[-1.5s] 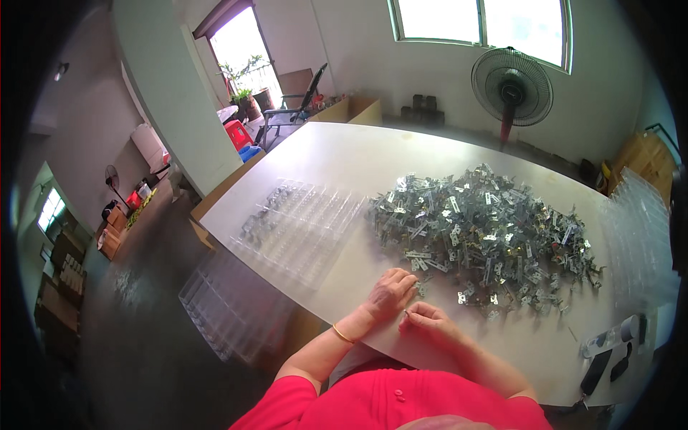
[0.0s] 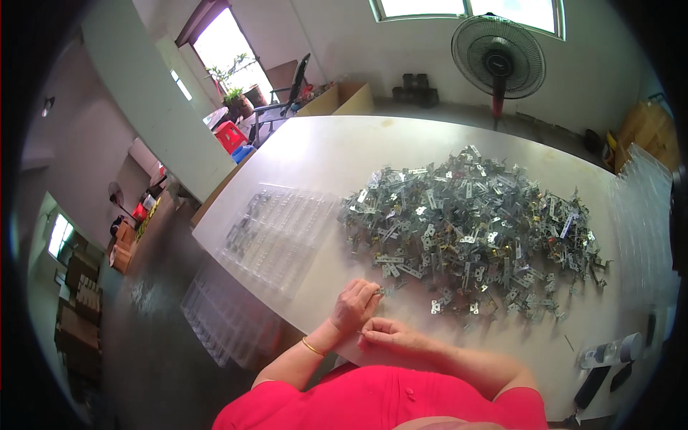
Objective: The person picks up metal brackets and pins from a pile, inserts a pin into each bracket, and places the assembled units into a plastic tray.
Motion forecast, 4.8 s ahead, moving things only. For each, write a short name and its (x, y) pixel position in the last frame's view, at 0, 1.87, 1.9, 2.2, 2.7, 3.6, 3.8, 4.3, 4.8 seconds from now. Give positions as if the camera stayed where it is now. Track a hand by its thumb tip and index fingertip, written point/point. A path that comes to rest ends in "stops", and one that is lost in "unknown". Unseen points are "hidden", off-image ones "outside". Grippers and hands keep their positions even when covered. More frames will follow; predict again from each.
thin metal pin: (360, 338) (422, 278) (422, 278) (424, 280) (424, 282) (425, 280) (425, 279) (419, 279) (435, 281)
handful of metal brackets: (385, 290) (414, 270) (414, 271) (416, 273) (420, 283) (412, 274) (412, 273) (419, 291) (415, 294)
left hand: (378, 295)/(376, 289) (404, 267)/(405, 275) (404, 267)/(406, 275) (407, 271)/(407, 278) (411, 287)/(408, 286) (400, 267)/(403, 278) (400, 268)/(402, 280) (411, 289)/(408, 291) (414, 288)/(410, 297)
right hand: (365, 333)/(366, 340) (422, 288)/(424, 283) (422, 288)/(425, 283) (426, 291)/(428, 285) (421, 291)/(428, 282) (425, 288)/(426, 285) (426, 288)/(427, 287) (432, 288)/(425, 281) (433, 288)/(432, 286)

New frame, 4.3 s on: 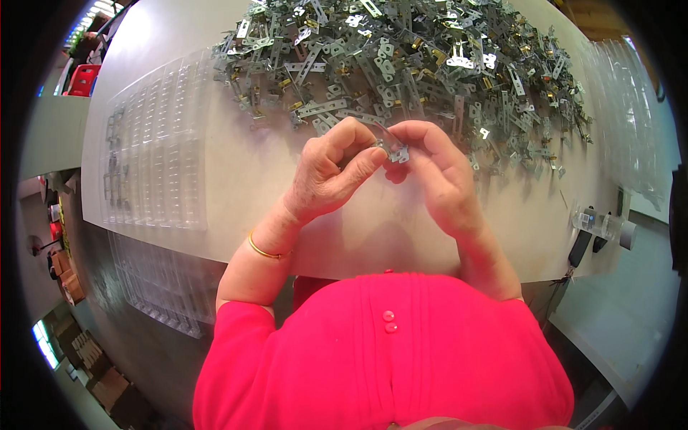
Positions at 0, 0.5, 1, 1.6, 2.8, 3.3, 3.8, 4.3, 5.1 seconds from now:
thin metal pin: (387, 130) (430, 138) (413, 138) (425, 121) (383, 144) (409, 135) (388, 134) (387, 133) (394, 129)
handful of metal brackets: (393, 152) (388, 157) (371, 153) (358, 121) (378, 145) (399, 157) (363, 132) (388, 150) (387, 140)
left hand: (381, 152)/(373, 153) (386, 148)/(379, 162) (368, 129)/(385, 158) (331, 113)/(365, 117) (381, 147)/(381, 150) (387, 157)/(385, 157) (340, 115)/(366, 141) (374, 146)/(375, 154) (388, 158)/(375, 152)
right hand: (414, 143)/(399, 133) (429, 151)/(427, 146) (405, 163)/(406, 153) (426, 135)/(422, 128) (389, 155)/(393, 145) (402, 149)/(407, 143) (396, 146)/(395, 143) (403, 143)/(395, 138) (401, 144)/(400, 137)

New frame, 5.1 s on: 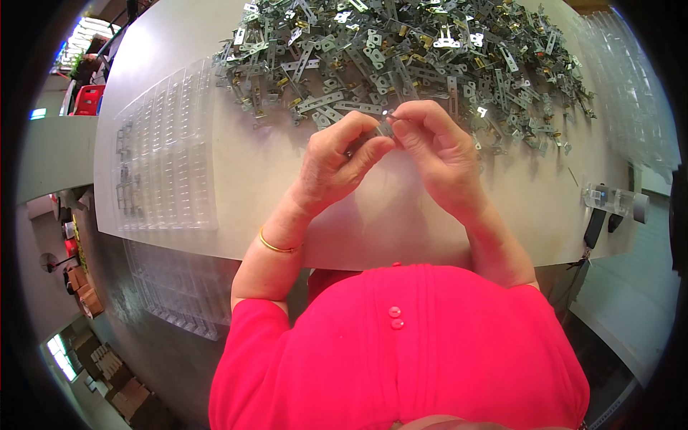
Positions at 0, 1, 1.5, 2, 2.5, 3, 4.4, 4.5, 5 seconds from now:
thin metal pin: (389, 114) (378, 123) (386, 125) (409, 103) (435, 94) (364, 165) (333, 209) stops
handful of metal brackets: (384, 127) (370, 107) (377, 116) (395, 132) (416, 119) (245, 64) (118, 139) (115, 151) (125, 196)
left hand: (387, 144)/(374, 140) (358, 126)/(364, 90) (380, 142)/(376, 104) (381, 162)/(391, 132) (404, 149)/(394, 126) (243, 85)/(237, 77) (130, 139)/(128, 141) (120, 150)/(120, 151) (137, 198)/(135, 198)
right hand: (398, 129)/(396, 121) (398, 134)/(395, 122) (400, 137)/(400, 133) (418, 115)/(412, 104) (442, 109)/(436, 97) (372, 172)/(366, 165) (348, 208)/(341, 202) (348, 206)/(342, 202) (344, 204)/(338, 199)

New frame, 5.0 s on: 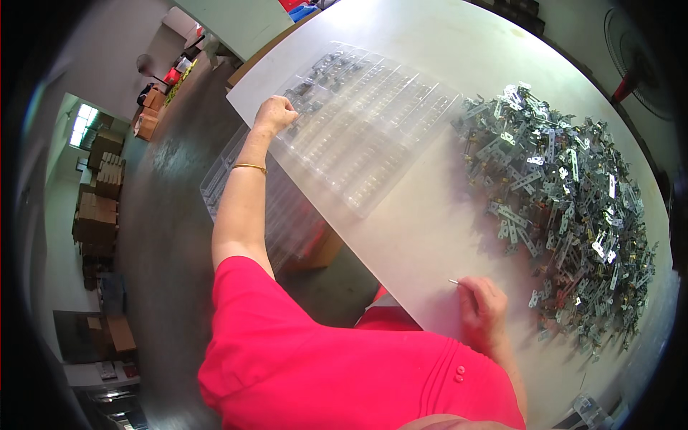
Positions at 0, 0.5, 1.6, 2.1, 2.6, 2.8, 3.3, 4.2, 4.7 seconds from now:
thin metal pin: (454, 282) (451, 284) (427, 319) (424, 313) stops
handful of metal brackets: (298, 107) (318, 92) stops
cluster of metal brackets: hidden hidden (540, 301) (540, 312) (545, 318) (551, 311) (567, 262) (541, 310) (567, 281)
left hand: (293, 116)/(290, 113) (291, 111)/(288, 109) (517, 296)/(531, 292) (523, 291)/(532, 296) (526, 300)/(537, 305) (538, 292)/(544, 295) (556, 239)/(555, 239) (526, 294)/(536, 301) (554, 271)/(557, 267)
right hand: (462, 288)/(464, 283) (460, 292)/(462, 287) (440, 325)/(447, 329) (435, 319)/(438, 316) (432, 316)/(435, 316) (438, 321)/(442, 322) stops

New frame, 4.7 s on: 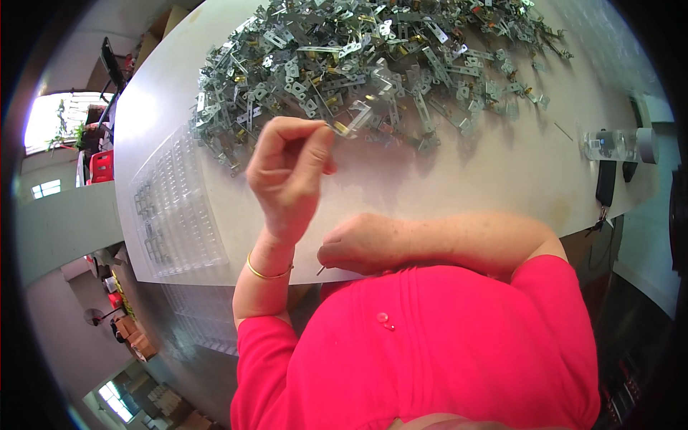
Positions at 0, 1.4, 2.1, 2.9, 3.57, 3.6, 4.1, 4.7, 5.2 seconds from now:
thin metal pin: (320, 270) (324, 270) (322, 265) (315, 102) (298, 109) (299, 109) (301, 120) (298, 93) (305, 109)
cluster of metal brackets: (355, 116) (287, 76) (263, 82) (312, 148) (305, 122) (305, 122) (304, 129) (310, 118) (302, 117)
left hand: (323, 134)/(320, 128) (277, 84)/(283, 75) (261, 88)/(267, 84) (299, 134)/(328, 128) (293, 118)/(306, 111) (292, 118)/(305, 110) (300, 127)/(291, 120) (296, 121)/(301, 122) (286, 120)/(295, 121)
right hand: (336, 264)/(337, 260) (341, 264)/(340, 259) (335, 261)/(334, 257) (328, 108)/(319, 96) (313, 113)/(310, 108) (314, 113)/(312, 108) (314, 120)/(310, 105) (309, 101)/(309, 93) (317, 113)/(317, 106)

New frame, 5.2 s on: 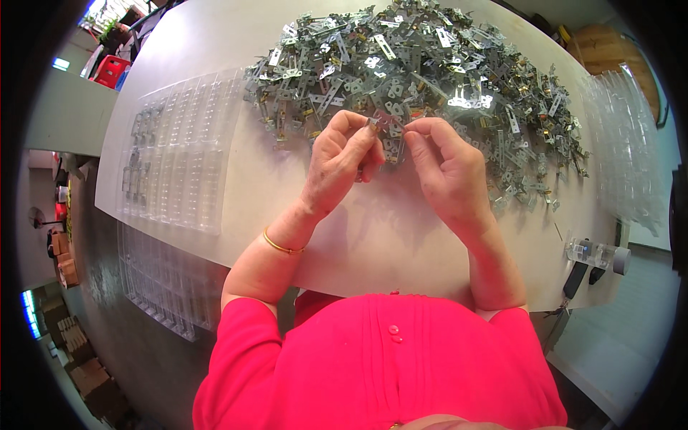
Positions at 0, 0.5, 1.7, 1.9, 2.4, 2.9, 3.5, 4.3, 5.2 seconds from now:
thin metal pin: (401, 128) (397, 132) (440, 107) (432, 109) (393, 132) (394, 134) (400, 136) (400, 136) (416, 120)
cluster of metal brackets: (384, 131) (395, 145) (390, 129) (382, 124) (380, 143) (380, 146) (401, 162) (377, 144) (399, 150)
left hand: (369, 125)/(373, 130) (378, 143)/(377, 137) (359, 121)/(391, 108) (374, 134)/(386, 95) (364, 127)/(382, 120) (372, 134)/(379, 129) (400, 166)/(401, 156) (371, 138)/(378, 131) (393, 163)/(384, 142)
right hand: (411, 137)/(413, 132) (414, 140)/(413, 131) (444, 115)/(439, 110) (434, 116)/(428, 116) (405, 145)/(406, 138) (405, 146)/(412, 138) (408, 143)/(410, 134) (415, 141)/(417, 143) (420, 128)/(418, 132)

